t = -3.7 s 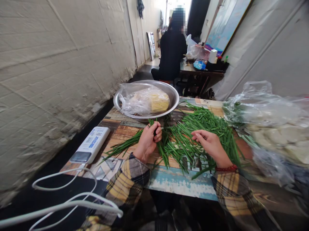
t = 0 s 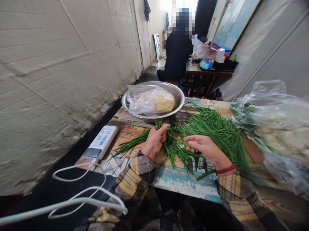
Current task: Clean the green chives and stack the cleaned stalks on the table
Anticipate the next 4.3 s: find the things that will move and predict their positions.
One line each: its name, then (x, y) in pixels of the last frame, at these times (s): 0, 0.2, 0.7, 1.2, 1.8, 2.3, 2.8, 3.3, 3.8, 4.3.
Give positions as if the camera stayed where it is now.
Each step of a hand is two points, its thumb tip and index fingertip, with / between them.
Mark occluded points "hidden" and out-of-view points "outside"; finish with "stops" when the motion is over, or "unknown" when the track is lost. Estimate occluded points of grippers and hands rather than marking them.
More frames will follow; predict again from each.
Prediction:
left hand: (170, 125)/(169, 128) (167, 124)/(166, 126) (174, 127)/(175, 127) (176, 128)/(178, 131) (168, 121)/(169, 128) (166, 121)/(168, 127) (166, 122)/(167, 127) (166, 122)/(168, 128) (170, 125)/(171, 130) (172, 126)/(172, 131)
right hand: (188, 143)/(184, 141) (194, 138)/(191, 135) (192, 138)/(190, 132) (182, 145)/(179, 138) (202, 132)/(197, 132) (199, 134)/(193, 133) (191, 141)/(191, 142) (192, 137)/(190, 136) (191, 137)/(189, 136) (189, 139)/(188, 140)

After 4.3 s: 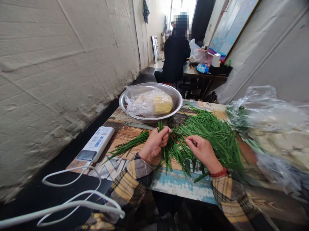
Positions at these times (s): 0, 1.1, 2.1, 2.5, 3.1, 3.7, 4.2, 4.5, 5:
left hand: (170, 128)/(170, 132) (177, 133)/(178, 137) (165, 124)/(166, 129) (166, 125)/(167, 130) (176, 133)/(177, 134) (175, 132)/(170, 135) (169, 128)/(168, 130) (166, 125)/(167, 128) (165, 124)/(167, 128)
right hand: (187, 141)/(185, 141) (182, 140)/(181, 143) (199, 135)/(196, 136) (194, 139)/(193, 141) (183, 143)/(182, 144) (181, 148)/(179, 147) (199, 137)/(195, 137) (196, 137)/(192, 137) (191, 141)/(192, 146)

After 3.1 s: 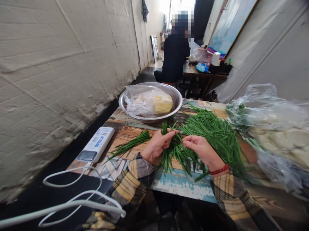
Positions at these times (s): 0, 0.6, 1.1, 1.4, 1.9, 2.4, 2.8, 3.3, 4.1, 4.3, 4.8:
bunch of green chives: (166, 144) (166, 143) (163, 140) (162, 139) (162, 139) (162, 139) (162, 140) (161, 139) (165, 143) (165, 144) (163, 142)
left hand: (176, 132)/(178, 133) (175, 131)/(171, 135) (169, 127)/(168, 129) (166, 125)/(167, 127) (165, 124)/(167, 128) (166, 124)/(167, 128) (166, 124)/(167, 128) (166, 124)/(167, 128) (175, 131)/(174, 133) (175, 131)/(171, 134) (170, 127)/(165, 132)
right hand: (183, 142)/(183, 143) (181, 148)/(179, 147) (199, 136)/(196, 136) (197, 136)/(192, 136) (191, 140)/(192, 145) (193, 140)/(191, 141) (188, 149)/(184, 143) (185, 148)/(185, 146) (185, 143)/(186, 142) (185, 143)/(185, 143) (186, 142)/(183, 141)

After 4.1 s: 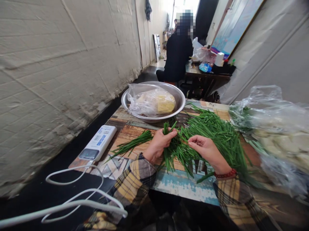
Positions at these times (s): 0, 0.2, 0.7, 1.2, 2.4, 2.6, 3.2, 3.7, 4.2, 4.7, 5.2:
left hand: (178, 131)/(176, 133) (178, 131)/(174, 135) (173, 128)/(168, 132) (175, 129)/(177, 132) (171, 125)/(172, 128) stops
right hand: (188, 143)/(188, 143) (188, 144)/(188, 144) (188, 142)/(186, 142) (186, 140)/(183, 144) (190, 143)/(184, 141) (202, 136)/(198, 135) (196, 140)/(195, 140) (196, 138)/(191, 135) (202, 138)/(199, 131) (188, 144)/(189, 144) (192, 139)/(191, 140)

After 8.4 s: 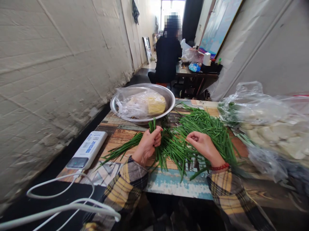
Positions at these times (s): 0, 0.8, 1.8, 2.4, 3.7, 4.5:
bunch of green chives: (157, 141) (158, 143) (158, 141) (158, 142) (158, 142) (162, 148)
left hand: (163, 127)/(161, 132) (163, 128)/(165, 133) (165, 128)/(166, 132) (165, 128)/(165, 132) (164, 128)/(165, 132) (172, 136)/(173, 141)
right hand: (187, 139)/(187, 140) (184, 137)/(183, 135) (204, 130)/(199, 128) (201, 133)/(200, 132) (195, 132)/(191, 132) (179, 144)/(172, 142)

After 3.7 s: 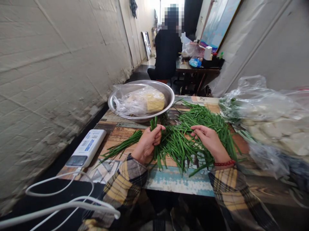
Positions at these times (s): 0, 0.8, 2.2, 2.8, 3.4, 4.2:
bunch of green chives: (157, 139) (160, 145) (161, 145) (162, 148) (160, 141) (169, 145)
left hand: (163, 125)/(164, 129) (170, 133)/(172, 138) (170, 133)/(173, 134) (173, 136)/(175, 139) (160, 124)/(161, 128) (168, 131)/(174, 127)
right hand: (194, 129)/(191, 129) (177, 141)/(170, 139) (174, 140)/(174, 140) (184, 125)/(173, 116) (172, 130)/(167, 127) (163, 137)/(161, 138)

